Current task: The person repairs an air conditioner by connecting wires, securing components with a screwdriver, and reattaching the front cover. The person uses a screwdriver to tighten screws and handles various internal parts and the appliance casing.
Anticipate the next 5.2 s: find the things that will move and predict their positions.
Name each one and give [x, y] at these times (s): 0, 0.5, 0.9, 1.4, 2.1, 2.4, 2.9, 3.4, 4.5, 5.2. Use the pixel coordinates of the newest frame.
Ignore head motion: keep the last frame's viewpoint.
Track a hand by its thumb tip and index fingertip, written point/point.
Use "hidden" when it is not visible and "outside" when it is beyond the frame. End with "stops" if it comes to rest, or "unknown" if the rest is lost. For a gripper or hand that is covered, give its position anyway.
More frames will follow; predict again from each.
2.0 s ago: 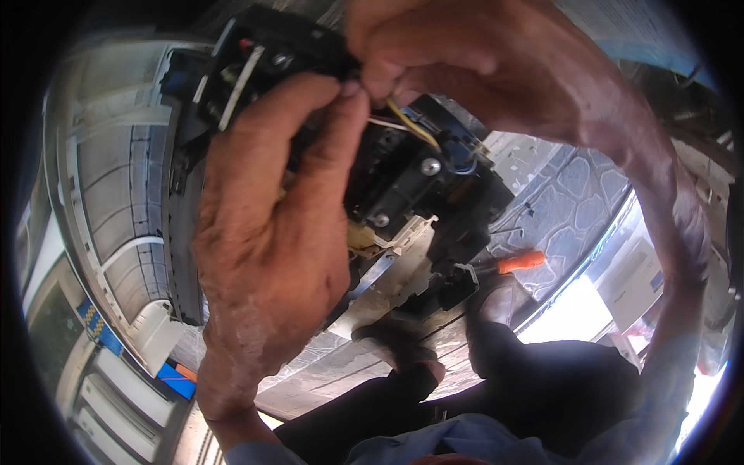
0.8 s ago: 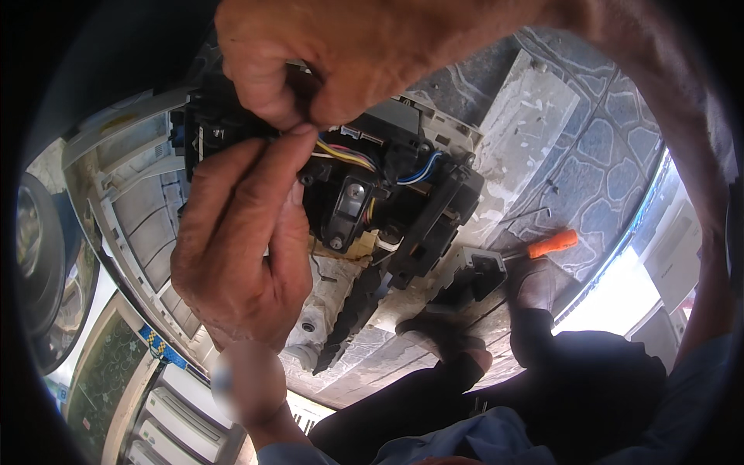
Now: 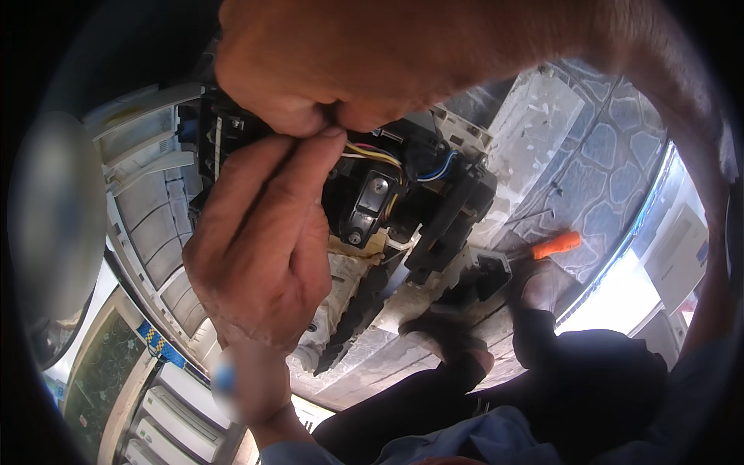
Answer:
multicolored wire bundle with connector: [364, 150] [350, 152] [358, 149] [351, 139] [348, 154] [349, 153] [349, 155] [351, 150] hidden hidden
left hand: [291, 181]/[320, 139] [281, 178]/[318, 130] [295, 178]/[317, 132] [284, 149]/[303, 119] [298, 120]/[319, 88] [308, 139]/[327, 96] [303, 139]/[321, 98] [300, 128]/[323, 97] [292, 363]/[279, 349] [351, 331]/[328, 325]
right hand: [332, 123]/[331, 102] [353, 136]/[350, 129] [342, 131]/[387, 142] [364, 103]/[349, 84] [431, 178]/[427, 132] [430, 175]/[426, 127] [415, 165]/[410, 129] [430, 164]/[415, 132] [533, 105]/[503, 52] [382, 280]/[344, 290]

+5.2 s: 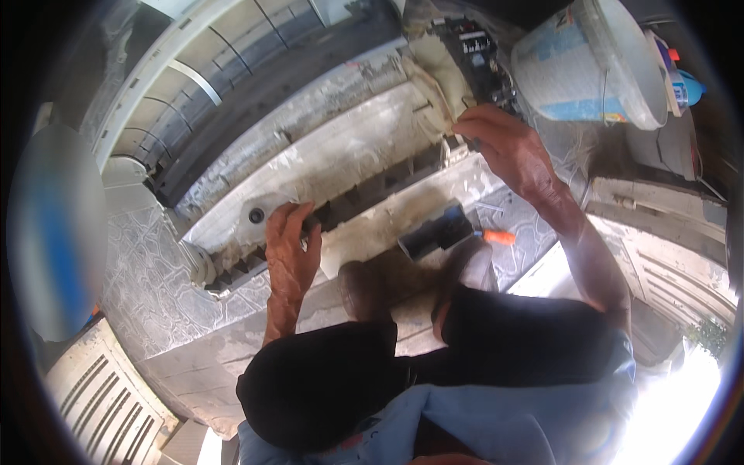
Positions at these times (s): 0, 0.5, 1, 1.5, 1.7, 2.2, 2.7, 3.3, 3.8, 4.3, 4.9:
long black air outlet louver assembly: [273, 113] [273, 113] [273, 113] [270, 74] [276, 85] [422, 236] [404, 242] [392, 226] [310, 238] [289, 222] [295, 223]
yellow wire harness with white connector: hidden hidden hidden hidden [427, 13] [589, 203] [556, 197] hidden hidden hidden hidden
left hand: [317, 225]/[311, 199] [276, 216]/[270, 198] [255, 142]/[236, 105] [219, 146]/[207, 94] [207, 203]/[184, 145] [283, 314]/[285, 246] [294, 316]/[294, 248] [282, 306]/[285, 245] [185, 316]/[162, 315] [161, 298]/[177, 281] [164, 303]/[182, 284]
right hand: [471, 132]/[454, 121] [603, 61]/[597, 4] [541, 199]/[518, 170] [473, 197]/[455, 169] [462, 185]/[447, 155] [577, 231]/[549, 130] [514, 180]/[492, 158] [525, 164]/[484, 152] [515, 139]/[507, 127] [487, 158]/[511, 117] [486, 164]/[512, 119]

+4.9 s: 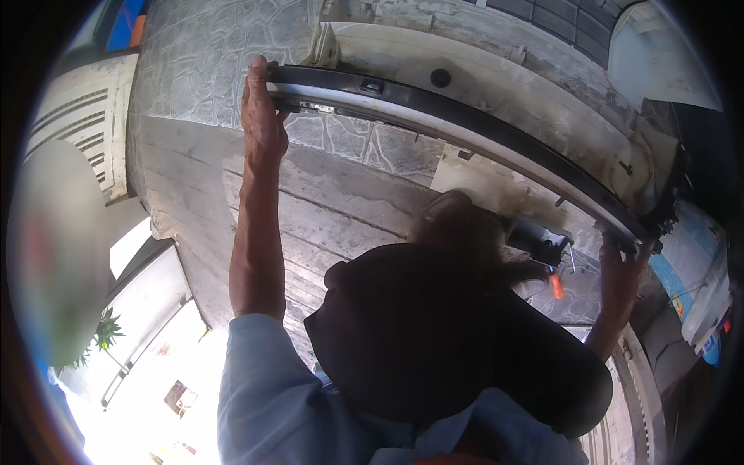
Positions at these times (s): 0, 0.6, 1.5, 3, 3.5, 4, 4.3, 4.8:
long black air outlet louver assembly: [471, 128] [475, 120] [528, 160] [621, 223] [615, 215] [623, 209] [632, 205] [636, 200]
yellow wire harness with white connector: hidden hidden hidden [592, 241] [608, 226] [598, 242] [607, 242] [602, 223]
left hand: [248, 65]/[277, 66] [250, 61]/[278, 59] [287, 91]/[240, 72] [611, 231]/[660, 233] [612, 231]/[650, 222] [619, 232]/[657, 221] [629, 228]/[659, 217] [642, 230]/[655, 222]
right hand: [607, 242]/[640, 236] [601, 236]/[639, 235] [636, 241]/[613, 218] [632, 282]/[615, 245] [642, 251]/[631, 246] [600, 261]/[603, 243] [615, 255]/[608, 239] [580, 255]/[606, 239]

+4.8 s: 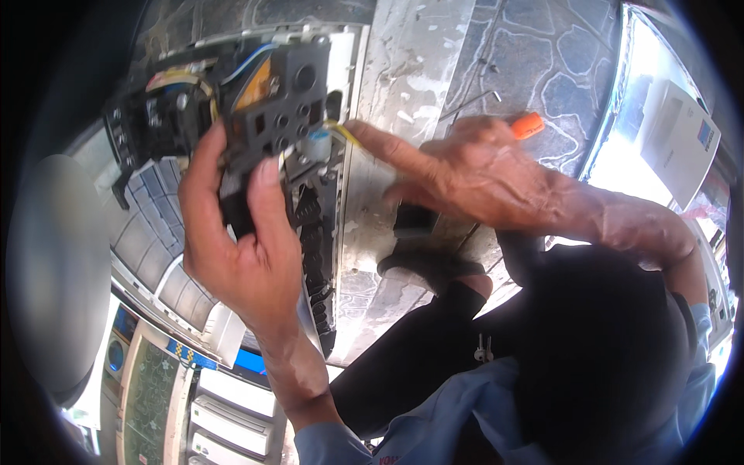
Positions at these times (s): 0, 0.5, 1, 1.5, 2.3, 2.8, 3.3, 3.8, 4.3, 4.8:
long black air outlet louver assembly: [241, 212] [307, 279] [265, 146] [284, 173] [288, 231] stops
yellow wire harness with white connector: [345, 134] [303, 96] [240, 45] [229, 62] [203, 96] [193, 75] [180, 43] [203, 60] [213, 64] [225, 78]
left hand: [262, 156]/[221, 122] [252, 174]/[229, 136] [249, 164]/[221, 127] [242, 171]/[209, 131] [181, 53]/[189, 90] [162, 65]/[161, 66] [148, 60]/[145, 37] [159, 55]/[152, 30] [162, 75]/[160, 49] [166, 52]/[160, 44]
right hand: [408, 191]/[365, 127] [335, 170]/[305, 159] [220, 17]/outside [219, 19]/[211, 10] [163, 27]/[149, 2] [245, 60]/[239, 48] [187, 52]/[211, 42] [188, 58]/[210, 37] [233, 30]/[202, 27] [222, 34]/[206, 21]

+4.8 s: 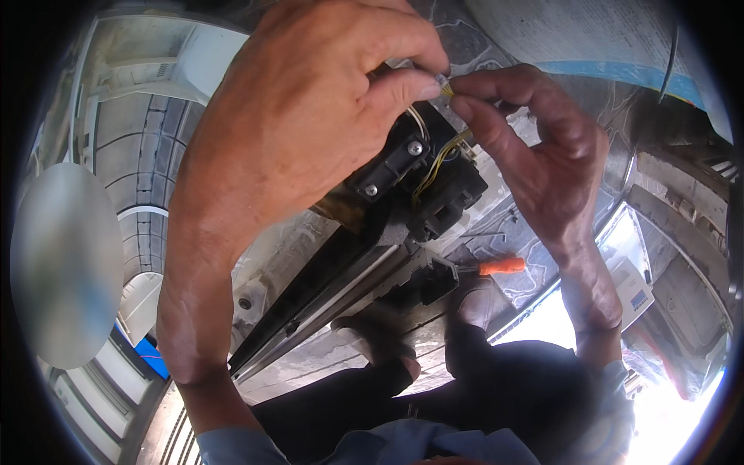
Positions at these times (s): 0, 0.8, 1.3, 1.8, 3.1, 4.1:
long black air outlet louver assembly: [343, 270] [343, 270] [372, 256] [378, 255] stops
yellow wire harness with white connector: [445, 151] [443, 157] [460, 146] [461, 137] [439, 140] [458, 137]
left hand: [430, 78]/[424, 58] [333, 112]/[355, 71] [350, 287]/[351, 242] [355, 279]/[363, 238] [342, 290]/[352, 251] [346, 286]/[357, 244]
right hand: [461, 113]/[460, 88] [468, 107]/[443, 96] [467, 115]/[457, 97] [454, 105]/[448, 85] [440, 116]/[434, 101] [455, 88]/[461, 95]

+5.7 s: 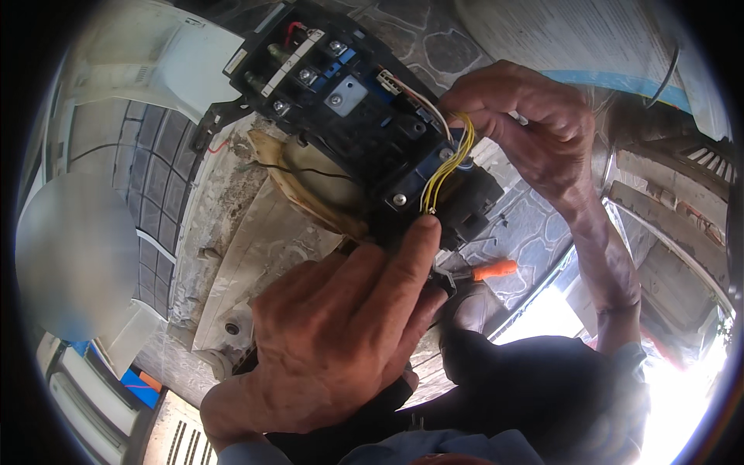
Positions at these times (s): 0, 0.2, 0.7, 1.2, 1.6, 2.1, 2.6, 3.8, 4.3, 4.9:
long black air outlet louver assembly: [389, 244] [396, 244] [391, 246] [359, 292] stops
yellow wire harness with white connector: [458, 153] [458, 150] [452, 154] [449, 162] [450, 154] [435, 172] [432, 167] [404, 183] [398, 180] [444, 161]
left hand: [409, 300]/[426, 228] [415, 308]/[436, 236] [404, 300]/[430, 229] [359, 134]/[422, 92] [317, 126]/[397, 100] [339, 128]/[394, 100] [403, 112]/[411, 82] [386, 104]/[393, 99] [395, 110]/[390, 107] [382, 110]/[415, 96]
right hand: [466, 120]/[451, 106] [470, 123]/[449, 109] [468, 143]/[451, 111] [471, 142]/[458, 111] [460, 135]/[448, 106] [462, 153]/[453, 117] [466, 115]/[462, 88] [450, 146]/[440, 125] [475, 150]/[457, 134] [495, 102]/[490, 90]

